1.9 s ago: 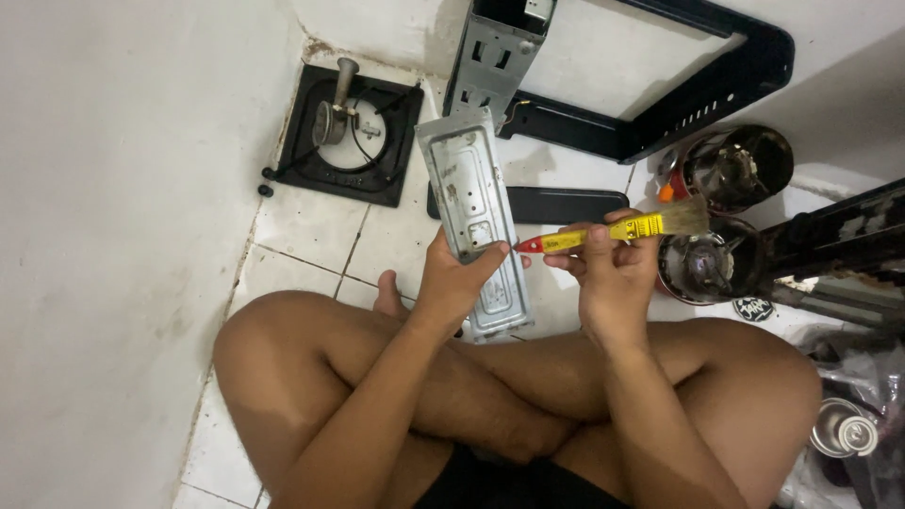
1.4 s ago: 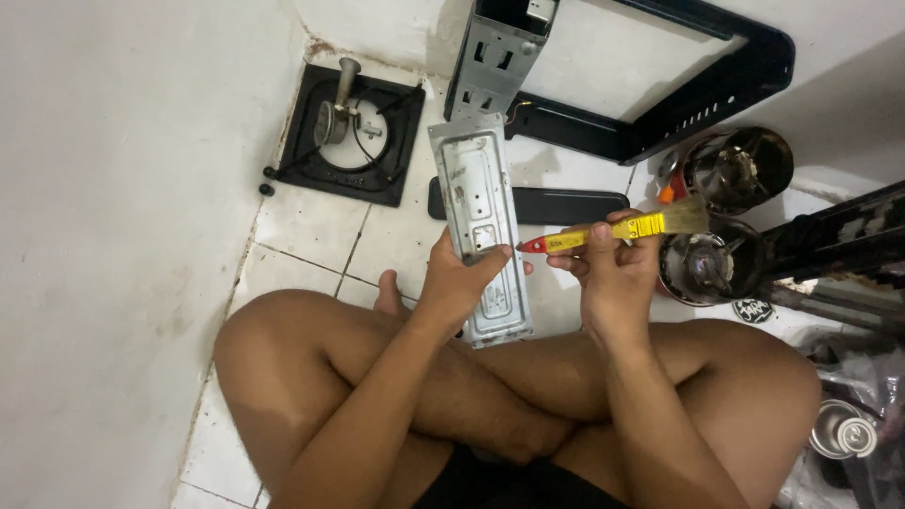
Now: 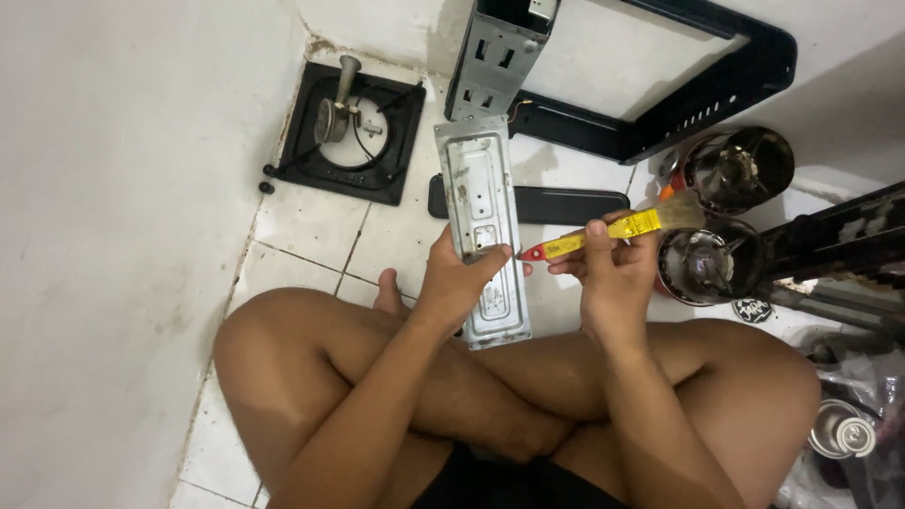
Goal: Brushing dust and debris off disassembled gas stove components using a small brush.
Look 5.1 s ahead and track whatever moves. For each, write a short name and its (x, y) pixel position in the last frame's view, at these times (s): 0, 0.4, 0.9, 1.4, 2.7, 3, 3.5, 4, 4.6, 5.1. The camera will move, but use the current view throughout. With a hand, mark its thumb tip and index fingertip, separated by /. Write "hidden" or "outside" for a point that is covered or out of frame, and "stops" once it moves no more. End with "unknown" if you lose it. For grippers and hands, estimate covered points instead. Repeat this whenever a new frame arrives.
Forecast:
rectangular silver metal plate: (482, 232) (481, 233) (495, 240) (512, 246) (521, 231) (521, 231) (529, 236) stops
yellow paintbrush with red tip: (612, 230) (609, 234) (633, 232) (640, 227) (629, 249) (633, 241) (644, 224) (638, 226) (647, 222) (641, 231)
left hand: (522, 252)/(507, 234) (516, 252)/(502, 235) (530, 266)/(514, 248) (533, 277)/(528, 260) (516, 266)/(510, 238) (518, 268)/(512, 240) (520, 276)/(518, 248) stops
right hand: (602, 222)/(607, 220) (600, 222)/(606, 219) (633, 221)/(642, 219) (647, 219)/(648, 218) (603, 236)/(619, 236) (608, 228)/(621, 227) (625, 215)/(637, 212) (612, 216)/(628, 213) (621, 210)/(646, 206) (612, 221)/(632, 217)

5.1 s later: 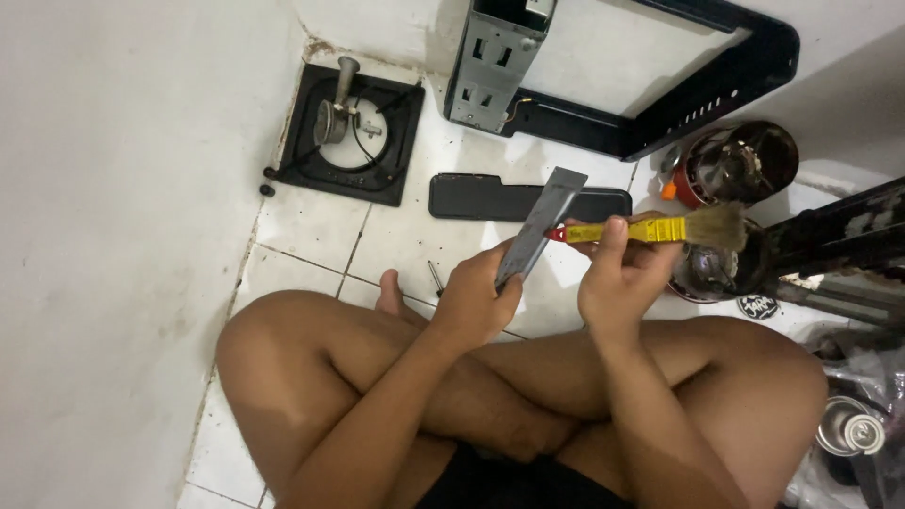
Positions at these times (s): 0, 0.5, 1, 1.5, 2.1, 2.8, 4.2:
rectangular silver metal plate: (532, 238) (512, 242) (516, 244) (531, 259) (530, 269) (512, 270) (511, 268)
yellow paintbrush with red tip: (643, 230) (673, 225) (613, 231) (577, 254) (595, 250) (573, 255) (568, 249)
left hand: (517, 278)/(519, 249) (511, 269)/(514, 247) (536, 276)/(532, 263) (518, 260)/(540, 243) (507, 254)/(521, 247) (491, 253)/(506, 253) (500, 256)/(499, 244)
right hand: (613, 220)/(634, 217) (646, 210)/(664, 211) (619, 216)/(600, 204) (547, 237)/(551, 237) (567, 221)/(572, 240) (549, 234)/(548, 243) (544, 227)/(543, 233)

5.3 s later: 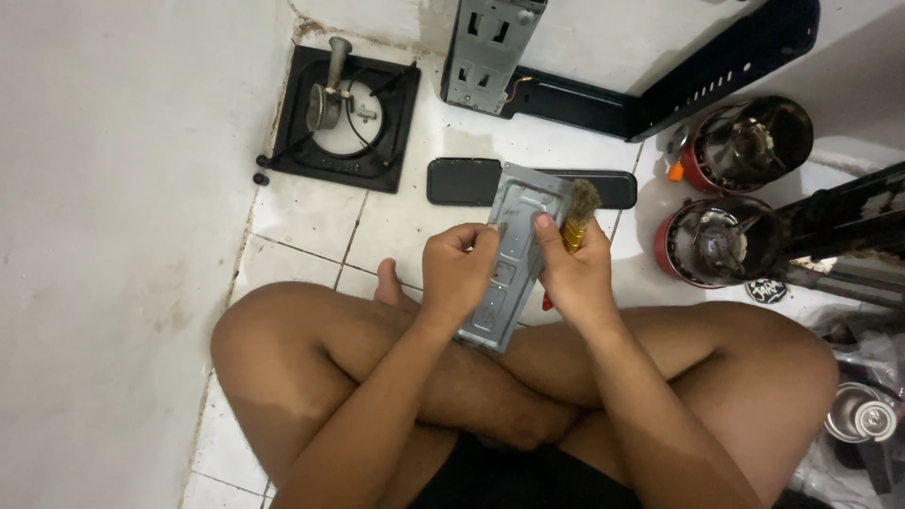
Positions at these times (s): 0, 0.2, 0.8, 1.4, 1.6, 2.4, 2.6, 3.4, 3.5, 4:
rectangular silver metal plate: (511, 257) (511, 258) (516, 255) (512, 258) (518, 255) (516, 253) (519, 253) (529, 245) (529, 245) (536, 254)
yellow paintbrush with red tip: (570, 242) (570, 242) (579, 237) (574, 238) (580, 236) (580, 236) (582, 234) (596, 230) (596, 230) (605, 232)
left hand: (492, 234)/(503, 240) (492, 230)/(502, 236) (499, 240)/(508, 234) (492, 232)/(504, 241) (498, 236)/(508, 234) (495, 226)/(510, 233) (497, 225)/(505, 218) (487, 230)/(501, 225) (485, 231)/(494, 226) (476, 212)/(485, 214)
right hand: (543, 217)/(541, 221) (543, 217)/(543, 222) (553, 216)/(551, 217) (547, 215)/(545, 219) (555, 212)/(551, 219) (553, 208)/(551, 218) (557, 207)/(555, 215) (570, 204)/(569, 211) (572, 206)/(570, 211) (584, 195)/(585, 210)

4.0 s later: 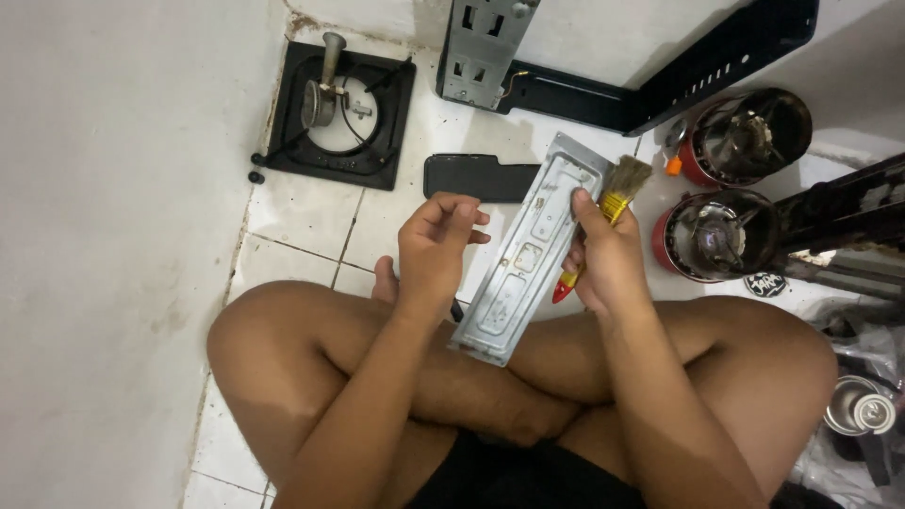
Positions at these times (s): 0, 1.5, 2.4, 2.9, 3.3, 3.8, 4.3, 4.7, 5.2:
rectangular silver metal plate: (532, 249) (480, 252) (515, 254) (482, 220) (465, 223) (466, 224) (458, 220) (448, 224) (402, 205)
yellow paintbrush with red tip: (601, 226) (573, 240) (601, 239) (600, 245) (606, 238) (609, 238) (629, 237) (625, 227) (588, 213)
left hand: (470, 208)/(480, 210) (494, 190)/(495, 182) (535, 246)/(535, 251) (514, 244)/(499, 169) (486, 232)/(507, 172) (482, 234)/(499, 174) (479, 230)/(490, 169) (470, 247)/(480, 173) (418, 240)/(435, 182)
right hand: (580, 189)/(581, 204) (574, 218)/(552, 205) (557, 225)/(556, 217) (594, 205)/(596, 206) (583, 213)/(589, 206) (590, 205)/(595, 199) (613, 198)/(614, 190) (612, 186)/(601, 180) (551, 186)/(562, 177)

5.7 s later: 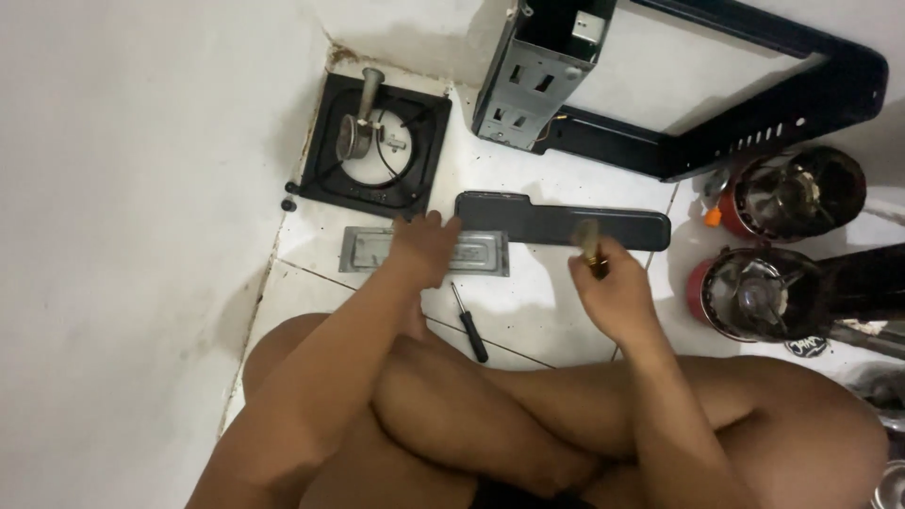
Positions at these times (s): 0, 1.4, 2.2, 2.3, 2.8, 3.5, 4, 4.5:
rectangular silver metal plate: (424, 252) (483, 257) (478, 226) (472, 224) (520, 249) (536, 263) (522, 249) (526, 246)
yellow paintbrush with red tip: (598, 269) (589, 267) (589, 270) (595, 288) (604, 296) (658, 244) (668, 249) (637, 239)
left hand: (431, 276)/(450, 231) (503, 266)/(522, 215) (445, 200)/(458, 191) (444, 184)/(470, 187) (503, 218)/(502, 212) (525, 228)/(536, 221) (524, 238)/(517, 229) (523, 240)/(513, 236)
right hand: (573, 258)/(577, 257) (566, 263)/(565, 254) (600, 276)/(586, 250) (628, 291)/(588, 260) (592, 294)/(575, 299) (669, 241)/(651, 239) (692, 245)/(664, 248) (647, 236)/(631, 242)

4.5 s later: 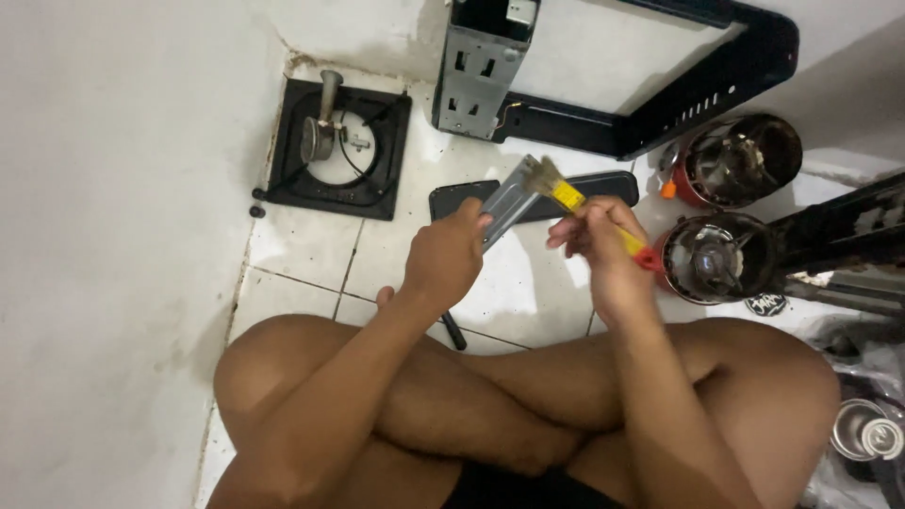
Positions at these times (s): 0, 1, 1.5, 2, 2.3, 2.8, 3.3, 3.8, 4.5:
rectangular silver metal plate: (486, 228) (484, 225) (490, 231) (477, 213) (453, 202) (450, 203) (448, 211) (481, 250) (471, 274)
yellow paintbrush with red tip: (590, 213) (595, 227) (574, 238) (529, 264) (506, 307) (544, 257) (504, 299) (543, 255) (515, 300)
left hand: (482, 221)/(475, 220) (475, 211)/(475, 212) (478, 208)/(484, 216) (456, 189)/(467, 197) (435, 183)/(442, 185) (441, 182)/(435, 168) (408, 164)/(462, 177) (456, 174)/(514, 225) (481, 210)/(502, 254)
right hand: (599, 210)/(584, 217) (589, 229)/(572, 230) (563, 244)/(543, 242) (521, 261)/(509, 270) (491, 312)/(486, 319) (511, 266)/(527, 255) (482, 317)/(481, 304) (527, 257)/(517, 249) (496, 297)/(488, 299)

